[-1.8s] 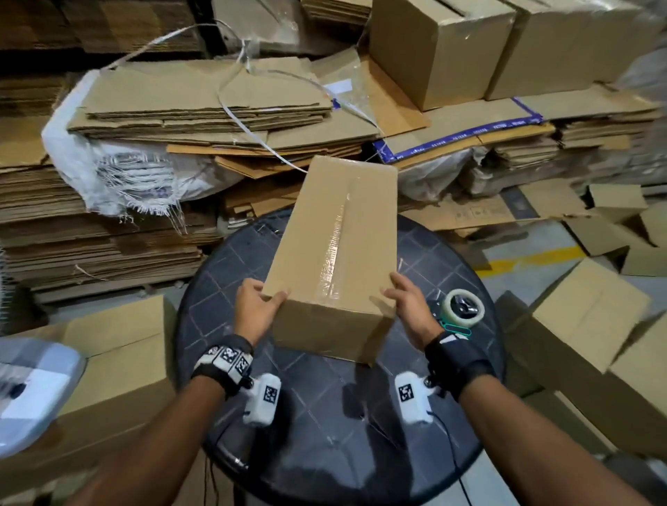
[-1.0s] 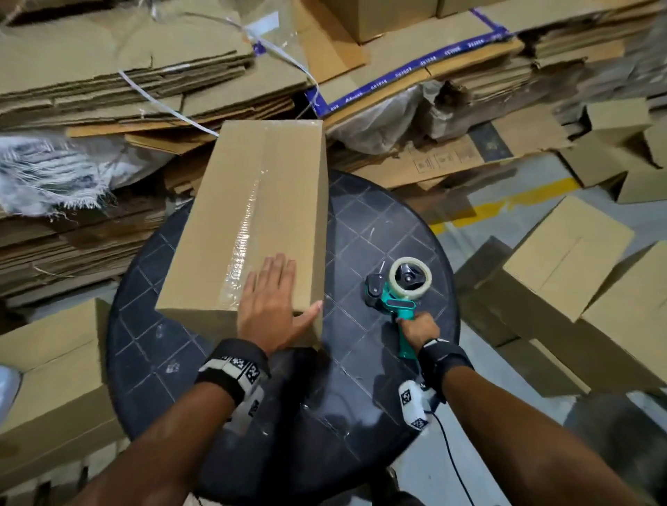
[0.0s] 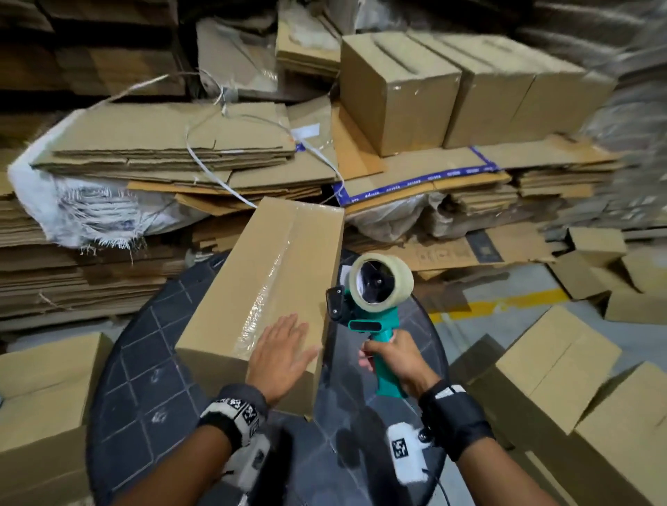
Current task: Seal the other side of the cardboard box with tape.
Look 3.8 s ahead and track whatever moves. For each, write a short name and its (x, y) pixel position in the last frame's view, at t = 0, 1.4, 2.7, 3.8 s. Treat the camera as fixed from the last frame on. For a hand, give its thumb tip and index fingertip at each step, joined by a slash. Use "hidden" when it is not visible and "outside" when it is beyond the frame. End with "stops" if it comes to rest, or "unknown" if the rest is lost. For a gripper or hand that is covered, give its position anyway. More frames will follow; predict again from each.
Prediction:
teal tape dispenser with clear tape roll: (373, 308) (180, 324) (202, 328) (211, 335)
left hand: (320, 339)/(308, 320) (181, 348)/(198, 336) (149, 336)/(153, 343) (174, 331)/(169, 362)
right hand: (365, 348)/(366, 344) (219, 360)/(234, 355) (250, 359)/(254, 351) (254, 360)/(261, 349)

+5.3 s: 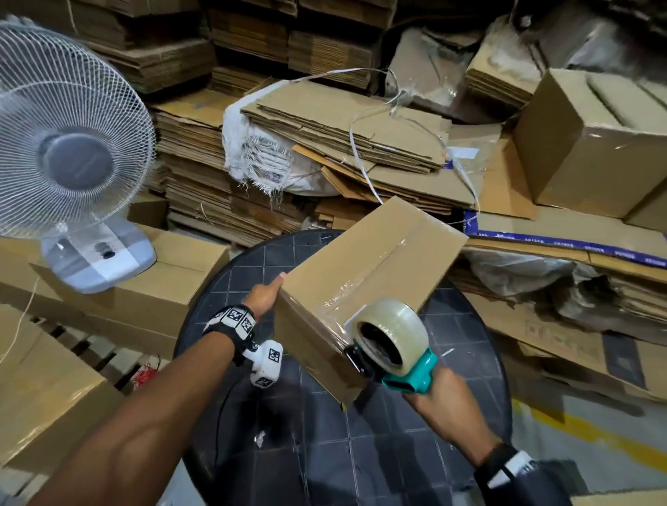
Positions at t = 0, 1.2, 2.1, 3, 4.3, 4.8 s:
taped brown cardboard box: (360, 287) (368, 287) (373, 285) (369, 278) stops
teal tape dispenser with clear tape roll: (393, 346) (430, 405) (441, 424) (426, 404) stops
left hand: (285, 272)/(277, 297) (353, 356)/(357, 323) (338, 375)/(360, 319) (339, 310)/(353, 282) (348, 296)/(347, 266) (331, 336)/(357, 290)
right hand: (402, 390)/(414, 385) (445, 454)/(454, 451) (412, 438)/(424, 452) (404, 330)/(408, 343) (367, 326)/(401, 319) (338, 346)/(372, 313)

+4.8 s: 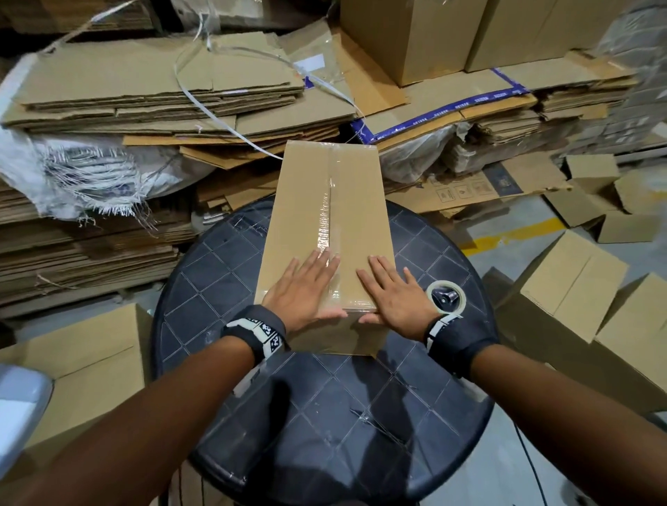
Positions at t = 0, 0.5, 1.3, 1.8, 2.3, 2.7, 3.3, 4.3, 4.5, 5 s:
left hand: (348, 313)/(335, 255) (321, 303)/(313, 262) (276, 284)/(234, 309) (305, 306)/(265, 308) (296, 288)/(272, 260) (326, 311)/(316, 264) stops
right hand: (357, 317)/(361, 267) (356, 310)/(361, 268) (348, 296)/(332, 272) (349, 303)/(332, 274) (342, 313)/(331, 274) (339, 313)/(338, 283) (409, 278)/(405, 270) (411, 297)/(390, 287) (404, 306)/(403, 282) (378, 323)/(390, 279)

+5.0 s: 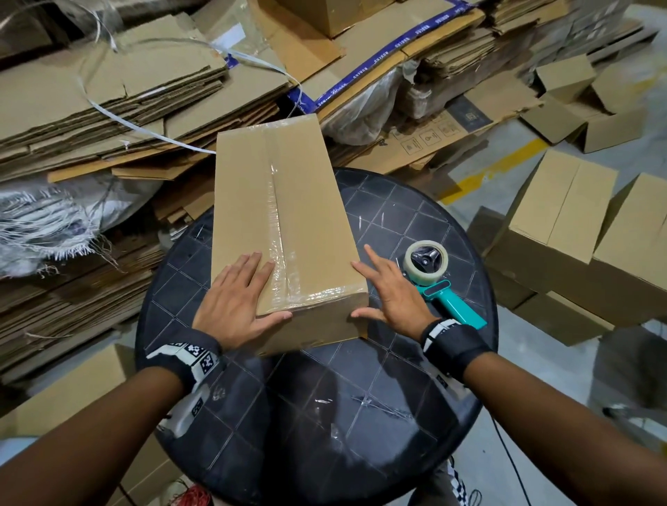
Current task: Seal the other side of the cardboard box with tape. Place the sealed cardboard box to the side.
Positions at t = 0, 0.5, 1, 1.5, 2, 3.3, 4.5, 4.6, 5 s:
taped brown cardboard box: (283, 230) (283, 230) (283, 230) (283, 230) (284, 237) outside outside outside outside
left hand: (290, 309)/(270, 262) (289, 310)/(269, 263) (289, 310)/(263, 275) (268, 290)/(263, 271) (240, 284)/(237, 281) outside outside outside outside
right hand: (350, 310)/(352, 260) (339, 296)/(351, 260) (354, 280)/(355, 253) (373, 279)/(387, 264) (336, 266)/(344, 264) outside outside outside outside

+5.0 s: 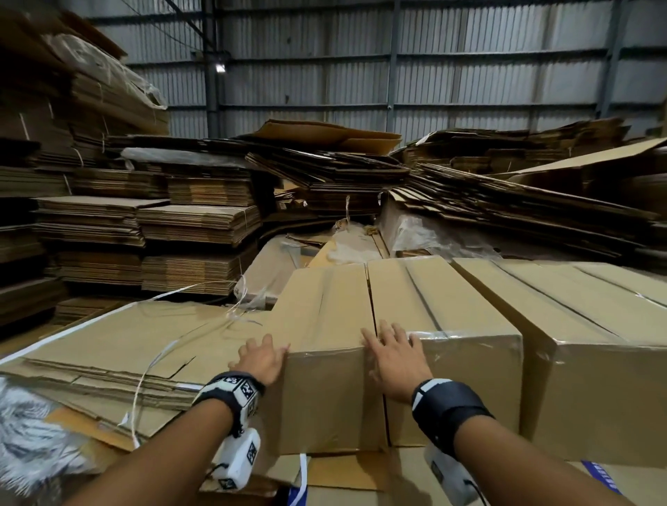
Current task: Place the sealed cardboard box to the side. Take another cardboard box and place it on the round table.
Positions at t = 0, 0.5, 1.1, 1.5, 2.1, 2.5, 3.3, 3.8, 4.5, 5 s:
taped brown cardboard box: (325, 349) (290, 373) stops
left hand: (285, 344)/(271, 342) (160, 498)/(157, 359) unknown
right hand: (375, 363)/(365, 323) (315, 455)/(352, 340) unknown

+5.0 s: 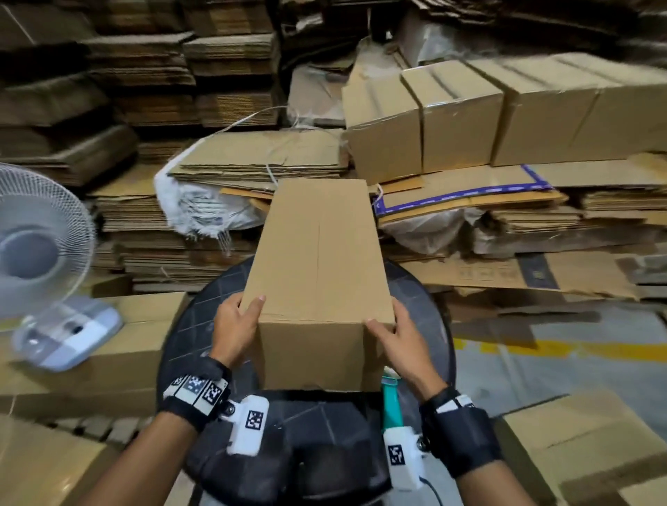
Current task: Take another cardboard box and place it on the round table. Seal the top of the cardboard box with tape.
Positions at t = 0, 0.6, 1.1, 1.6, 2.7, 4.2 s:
teal tape dispenser with clear tape roll: (391, 394) (391, 394) (391, 394) (380, 367) (400, 324) (255, 242)
plain brown cardboard box: (319, 280) (275, 297) (268, 283) (275, 275) (253, 285) (216, 318)
left hand: (260, 296)/(262, 302) (229, 333)/(224, 329) (267, 328)/(274, 291) (295, 339)/(302, 299) (341, 314)/(325, 301) (203, 240)/(221, 240)
right hand: (362, 317)/(378, 299) (305, 346)/(313, 330) (323, 353)/(343, 336) (379, 401)/(391, 399) (372, 339)/(373, 335) (245, 271)/(253, 273)

